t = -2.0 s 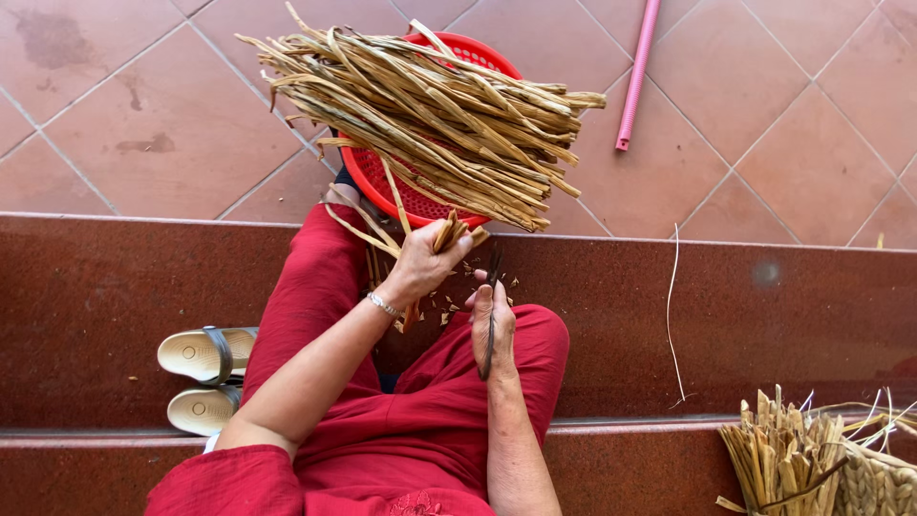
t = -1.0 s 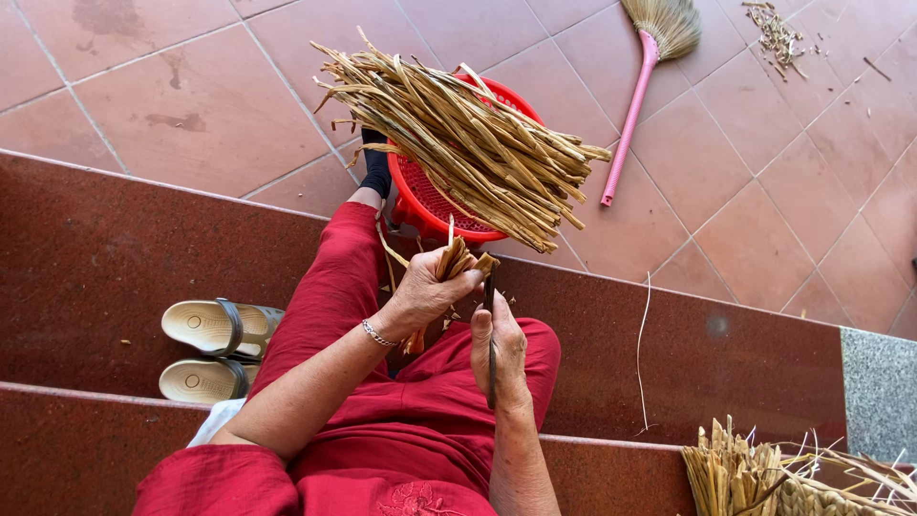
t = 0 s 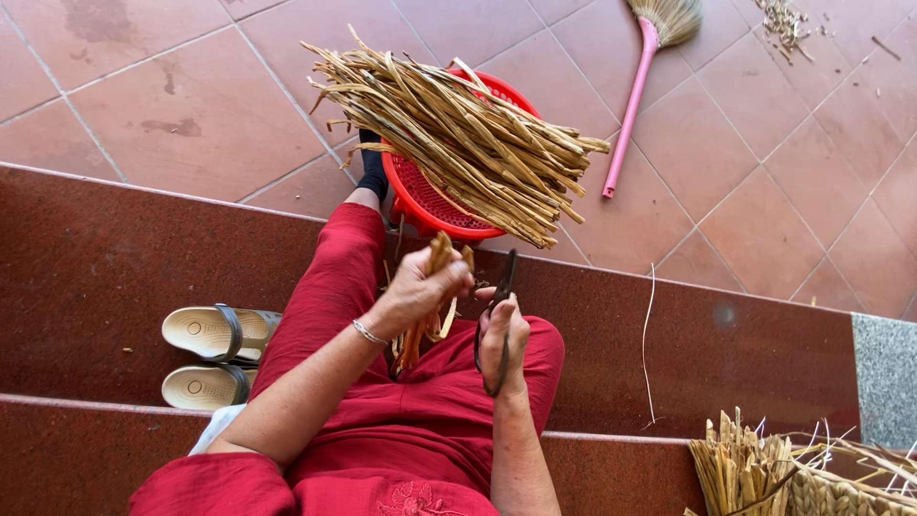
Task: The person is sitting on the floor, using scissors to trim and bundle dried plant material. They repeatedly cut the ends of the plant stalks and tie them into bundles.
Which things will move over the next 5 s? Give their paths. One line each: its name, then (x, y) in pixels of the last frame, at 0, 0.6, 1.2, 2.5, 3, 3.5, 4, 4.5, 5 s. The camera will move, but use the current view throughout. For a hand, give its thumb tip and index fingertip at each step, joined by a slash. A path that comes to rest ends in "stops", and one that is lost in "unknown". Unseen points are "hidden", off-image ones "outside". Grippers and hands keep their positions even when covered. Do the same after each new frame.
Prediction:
black metal scissors: (499, 312) (502, 326) (505, 316) (496, 322) (508, 316) (482, 335) (489, 332) (493, 329) (521, 303)
thick bunch of dried stalks: (426, 301) (443, 261) (449, 270) (440, 285) (442, 283) (416, 259) (404, 222) (411, 233) (406, 268)
left hand: (462, 266)/(463, 272) (503, 243)/(504, 242) (500, 229)/(496, 232) (491, 273)/(490, 271) (488, 275)/(482, 275) (445, 235)/(447, 221) (485, 222)/(493, 214) (489, 241)/(495, 236) (486, 273)/(483, 270)
right hand: (514, 306)/(479, 301) (528, 308)/(487, 307) (523, 299)/(489, 297) (496, 306)/(483, 306) (538, 305)/(493, 302) (507, 314)/(469, 315) (508, 311)/(479, 311) (509, 309)/(482, 306) (510, 287)/(513, 278)

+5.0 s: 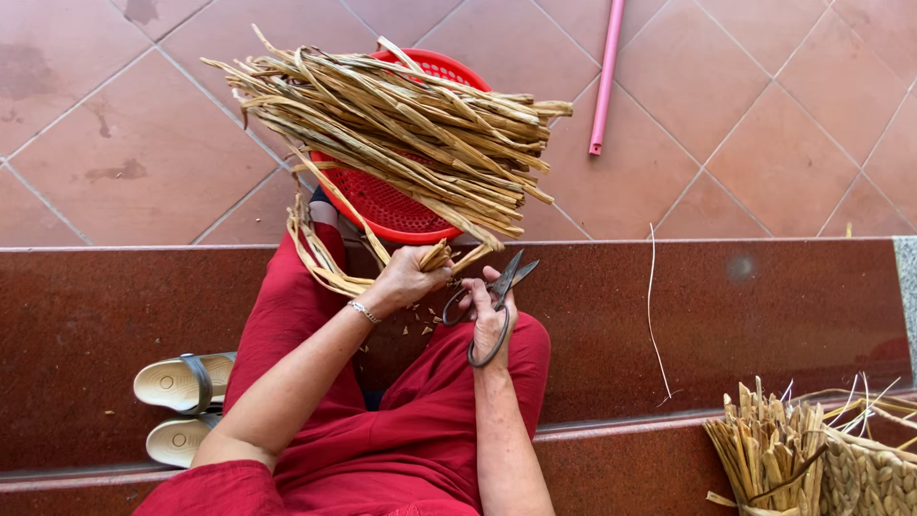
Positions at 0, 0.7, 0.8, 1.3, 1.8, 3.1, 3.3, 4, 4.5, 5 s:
black metal scissors: (494, 298) (463, 317) (453, 328) (441, 345) (439, 345) (483, 320) (486, 325) (480, 329) (474, 326) (437, 372)
thick bunch of dried stalks: (365, 281) (357, 298) (359, 297) (362, 310) (366, 310) (402, 255) (417, 251) (400, 230) (307, 292) (356, 351)
left hand: (452, 272)/(450, 269) (430, 274)/(433, 266) (429, 274)/(432, 268) (423, 292)/(427, 288) (420, 289)/(425, 291) (475, 236)/(476, 234) (483, 239)/(489, 232) (445, 207)/(441, 198) (359, 250)/(345, 245) (397, 316)/(402, 307)
right hand: (479, 284)/(483, 271) (443, 302)/(447, 279) (438, 309)/(439, 286) (421, 331)/(438, 296) (422, 336)/(435, 308) (512, 302)/(470, 301) (517, 304)/(474, 301) (506, 310)/(468, 309) (483, 305)/(459, 306) (423, 362)/(420, 324)

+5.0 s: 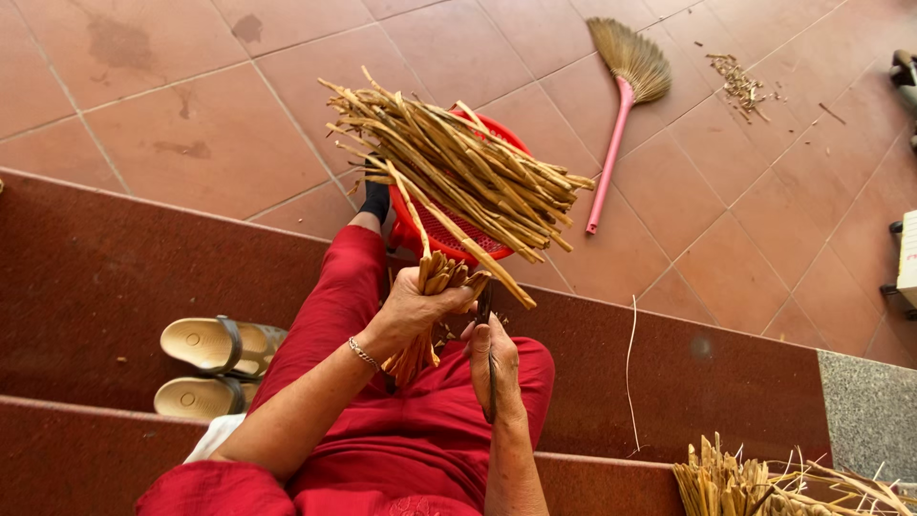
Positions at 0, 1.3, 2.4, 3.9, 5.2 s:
black metal scissors: (487, 344) (492, 333) (491, 312) outside (577, 511)
thick bunch of dried stalks: (424, 315) (426, 313) (477, 257) outside (563, 507)
left hand: (465, 291)/(468, 286) (469, 292)/(476, 292) (541, 200)/(539, 213) (549, 420)/(536, 428) (520, 394)/(524, 376)
right hand: (485, 327)/(471, 309) (497, 320)/(470, 314) (456, 348)/(451, 281) outside (559, 498)/(588, 495)

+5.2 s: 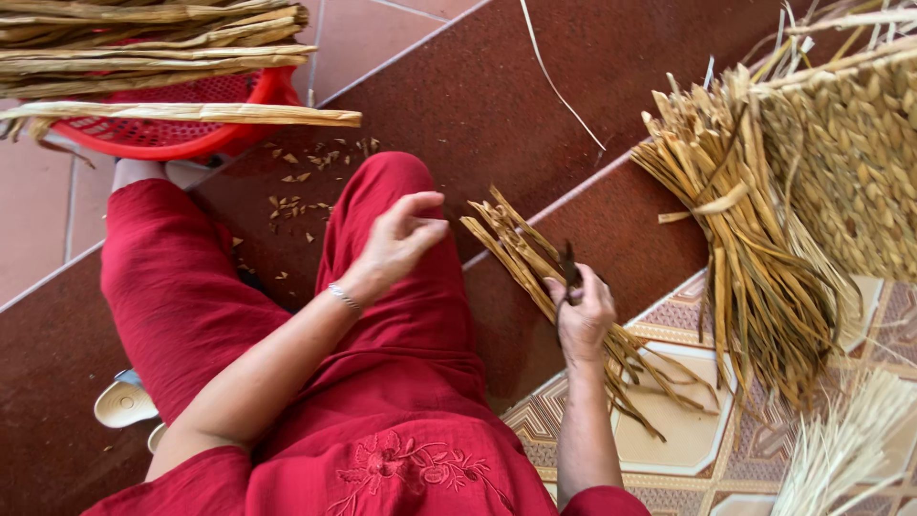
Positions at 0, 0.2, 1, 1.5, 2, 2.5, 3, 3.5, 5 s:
black metal scissors: (569, 284) (567, 278) (371, 220) (348, 205) (287, 258) (273, 283) (285, 277) (311, 243) (330, 236)
thin bunch of dried stalks: (186, 112) (186, 112) (185, 152) (146, 311) (87, 353) (91, 356) (87, 362) (110, 319) (138, 253)
left hand: (439, 228)/(438, 202) (321, 191)/(324, 182) (346, 135)/(341, 128) (294, 228)/(308, 227) (226, 227)/(232, 215) (234, 235)/(244, 232) (251, 246)/(262, 250) (237, 224)/(247, 226) (248, 178)/(254, 167)
right hand: (549, 282)/(574, 265) (545, 266)/(556, 250) (372, 206)/(355, 204) (316, 215)/(320, 183) (246, 264)/(259, 217) (231, 296)/(263, 239) (245, 290)/(277, 235) (295, 233)/(294, 222) (298, 214)/(299, 207)

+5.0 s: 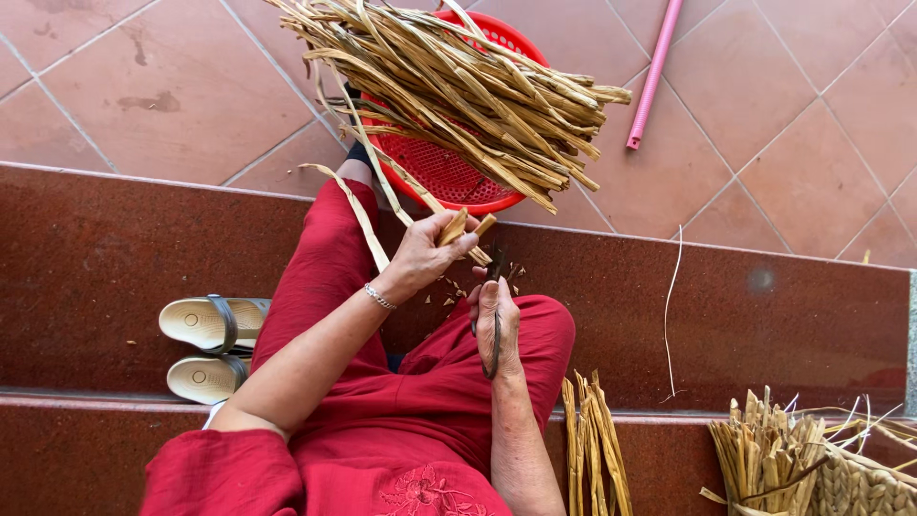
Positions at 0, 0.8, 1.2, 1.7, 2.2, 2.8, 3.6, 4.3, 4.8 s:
black metal scissors: (491, 308) (521, 299) (530, 305) (487, 325) (475, 328) (473, 321) (508, 311) (510, 309) (492, 334)
thin bunch of dried stalks: (401, 247) (394, 275) (394, 278) (388, 274) (385, 275) (388, 273) (351, 210) (379, 236) (397, 266)
left hand: (476, 238)/(477, 231) (470, 281)/(472, 283) (473, 303)/(471, 297) (461, 277)/(468, 274) (461, 273)/(463, 276) (459, 278)/(463, 284) (438, 258)/(440, 246) (443, 277)/(445, 271) (479, 280)/(478, 279)
right hand: (490, 282)/(475, 271) (489, 286)/(507, 261) (491, 299)/(510, 275) (473, 310)/(468, 282) (461, 318)/(468, 282) (468, 313)/(462, 305) (505, 286)/(492, 289) (512, 287)/(496, 286) (486, 315)/(476, 296)

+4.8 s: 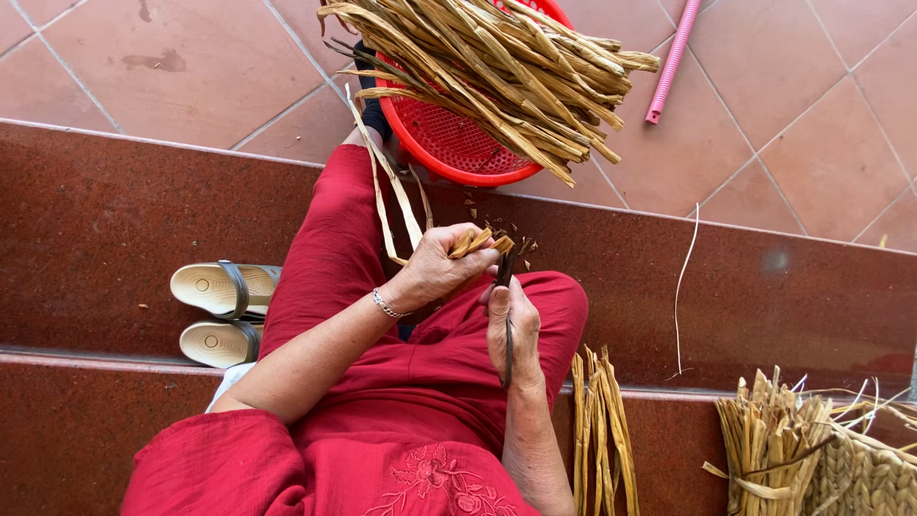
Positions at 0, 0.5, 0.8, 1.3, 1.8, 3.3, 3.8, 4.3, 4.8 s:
black metal scissors: (504, 308) (499, 313) (497, 313) (533, 286) (516, 292) (508, 317) (500, 316) (498, 310) (516, 292)
thin bunch of dried stalks: (410, 236) (410, 241) (411, 242) (414, 226) (435, 187) (420, 238) (420, 243) (420, 243) (429, 220)
left hand: (493, 253)/(492, 252) (490, 258)/(488, 267) (489, 261)/(489, 269) (469, 238)/(472, 241) (531, 194)/(533, 184) (500, 256)/(498, 256) (494, 261)/(489, 267) (491, 265)/(487, 270) (487, 200)/(487, 204)
right hand: (500, 289)/(489, 269) (496, 298)/(489, 280) (492, 300)/(496, 271) (564, 273)/(517, 265) (538, 269)/(500, 268) (499, 299)/(501, 270) (497, 307)/(490, 283) (497, 300)/(487, 293) (547, 272)/(499, 271)

